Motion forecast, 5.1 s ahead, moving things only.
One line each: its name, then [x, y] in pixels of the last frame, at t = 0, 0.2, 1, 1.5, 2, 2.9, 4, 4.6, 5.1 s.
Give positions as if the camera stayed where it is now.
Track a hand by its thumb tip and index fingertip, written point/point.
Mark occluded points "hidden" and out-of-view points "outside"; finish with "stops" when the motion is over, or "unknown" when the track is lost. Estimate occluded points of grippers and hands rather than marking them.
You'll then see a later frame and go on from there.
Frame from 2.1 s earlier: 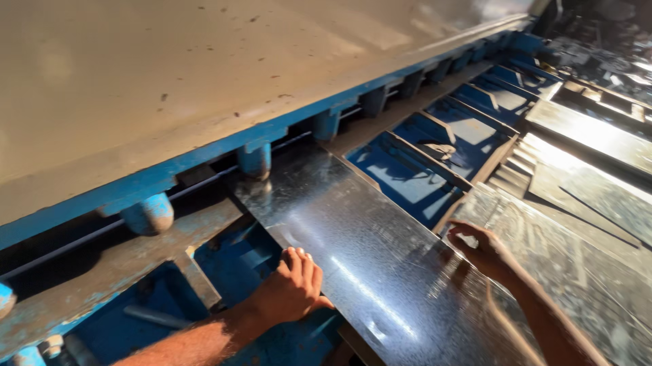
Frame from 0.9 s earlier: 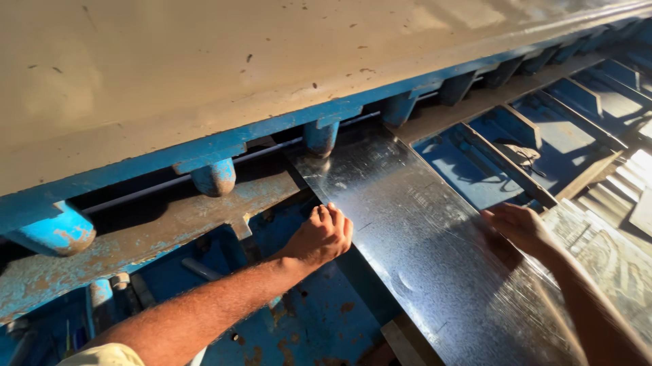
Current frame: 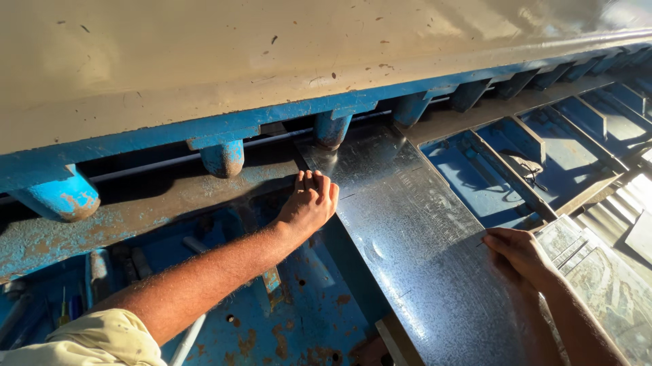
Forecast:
left hand: [317, 190]/[321, 177] [319, 191]/[321, 181] [315, 188]/[318, 184] [313, 192]/[317, 183] [312, 189]/[316, 182] [314, 192]/[314, 185] [314, 193]/[317, 181] [318, 191]/[323, 189] [320, 192]/[322, 190]
right hand: [491, 239]/[483, 237] [494, 237]/[485, 237] [488, 236]/[481, 235] [491, 236]/[482, 240] [491, 238]/[481, 244] [489, 237]/[489, 256] [490, 238]/[490, 251] [483, 229]/[481, 238] [479, 232]/[476, 242]

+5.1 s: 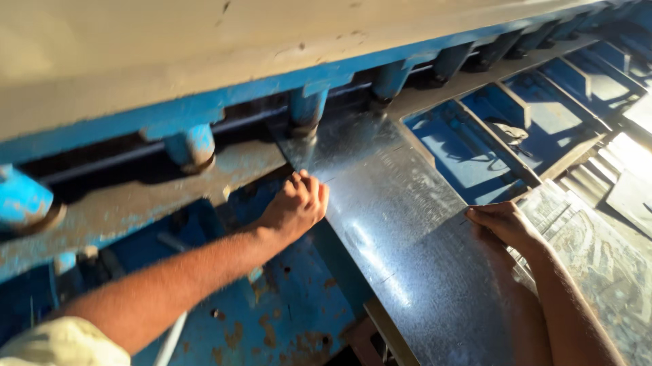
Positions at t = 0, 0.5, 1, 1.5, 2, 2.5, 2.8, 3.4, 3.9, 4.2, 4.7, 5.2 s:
shiny galvanized metal sheet: [413, 229] [400, 232] [402, 223] [393, 225] [410, 229] [404, 241] [397, 233] [392, 221] [397, 221] stops
left hand: [303, 186]/[305, 183] [302, 186]/[309, 181] [366, 262]/[373, 249] [322, 211]/[326, 207] [325, 214]/[325, 211] [330, 218]/[318, 206] [318, 203]/[313, 193] [290, 179]/[289, 176] [285, 176]/[289, 172] stops
right hand: [469, 209]/[468, 220] [471, 212]/[472, 224] [459, 193]/[465, 209] [469, 275]/[461, 217] [482, 327]/[480, 272] [508, 314]/[545, 283] [516, 312]/[554, 290] [480, 233]/[477, 228] [483, 227]/[478, 233] [479, 224]/[474, 226] stops

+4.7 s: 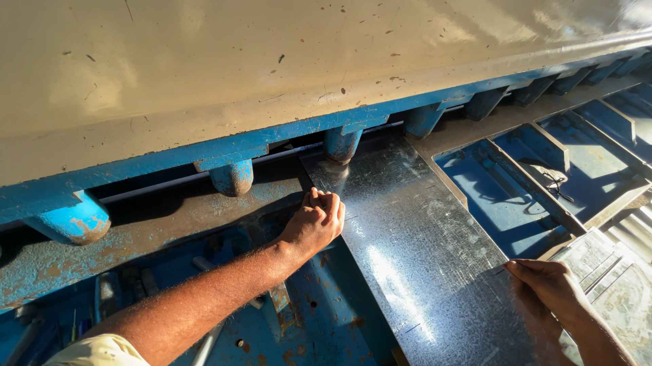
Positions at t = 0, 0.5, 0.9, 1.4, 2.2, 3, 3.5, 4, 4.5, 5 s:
left hand: [324, 203]/[323, 194] [321, 202]/[322, 194] [317, 197]/[320, 196] [315, 198]/[319, 193] [315, 198]/[319, 194] [315, 200]/[318, 194] [314, 192]/[321, 193] [317, 194]/[323, 193] stops

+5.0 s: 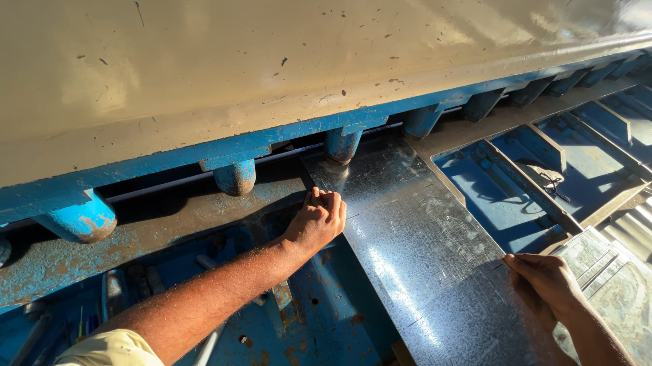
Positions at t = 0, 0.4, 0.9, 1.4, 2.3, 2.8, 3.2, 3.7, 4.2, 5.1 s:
shiny galvanized metal sheet: [426, 251] [423, 252] [420, 253] [420, 252] [423, 260] [425, 246] [415, 249] [414, 253] [408, 251] [418, 222]
left hand: [320, 197]/[324, 195] [317, 196]/[322, 194] [317, 199]/[320, 196] [337, 214]/[332, 215] [337, 220]/[335, 217] [363, 239]/[375, 229] [362, 264]/[365, 255] [353, 252]/[356, 246] [347, 236]/[349, 235] [332, 211]/[334, 186]
right hand: [512, 261]/[506, 264] [512, 262]/[507, 269] [507, 260]/[504, 274] [506, 257]/[505, 276] [499, 256]/[498, 267] [510, 248]/[510, 262] [480, 222]/[482, 239] [516, 347]/[497, 260] outside/[496, 283] [499, 305]/[498, 261]

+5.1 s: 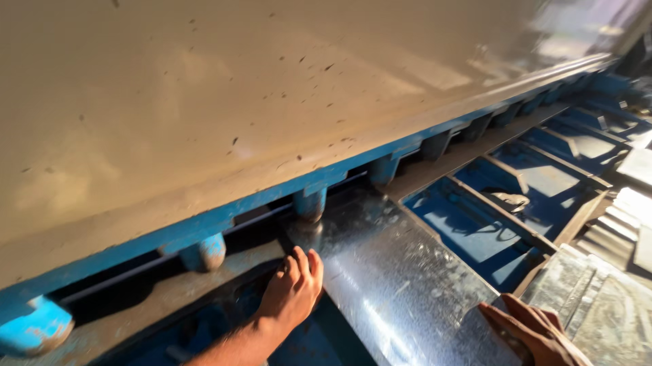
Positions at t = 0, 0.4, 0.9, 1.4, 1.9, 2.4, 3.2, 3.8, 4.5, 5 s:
shiny galvanized metal sheet: [397, 274] [398, 283] stops
right hand: [495, 352]/[484, 303] [497, 365]/[491, 305] outside/[492, 310] outside/[487, 308] outside/[482, 309] outside/[486, 311] outside/[488, 312] outside/[491, 317] outside/[496, 314] outside/[488, 310]

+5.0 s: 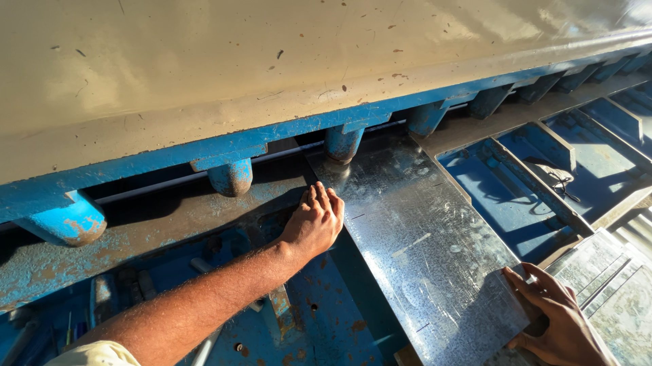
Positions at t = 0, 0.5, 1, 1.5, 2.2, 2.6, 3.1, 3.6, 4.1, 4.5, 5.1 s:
left hand: [329, 208]/[328, 189] [328, 207]/[328, 188] [327, 208]/[327, 188] [326, 208]/[326, 187] [336, 233]/[343, 206] [331, 237]/[339, 207] [326, 236]/[338, 207] [336, 229]/[346, 210] [335, 232]/[346, 214] [339, 233]/[347, 215] [359, 267]/[360, 241]
right hand: [500, 345]/[505, 272] [503, 349]/[506, 271] [506, 346]/[508, 275] [497, 345]/[503, 268] [489, 332]/[497, 260] [489, 334]/[496, 260] [488, 333]/[497, 262] [488, 330]/[496, 263] [489, 331]/[498, 261] [495, 336]/[502, 265] [491, 332]/[500, 264]

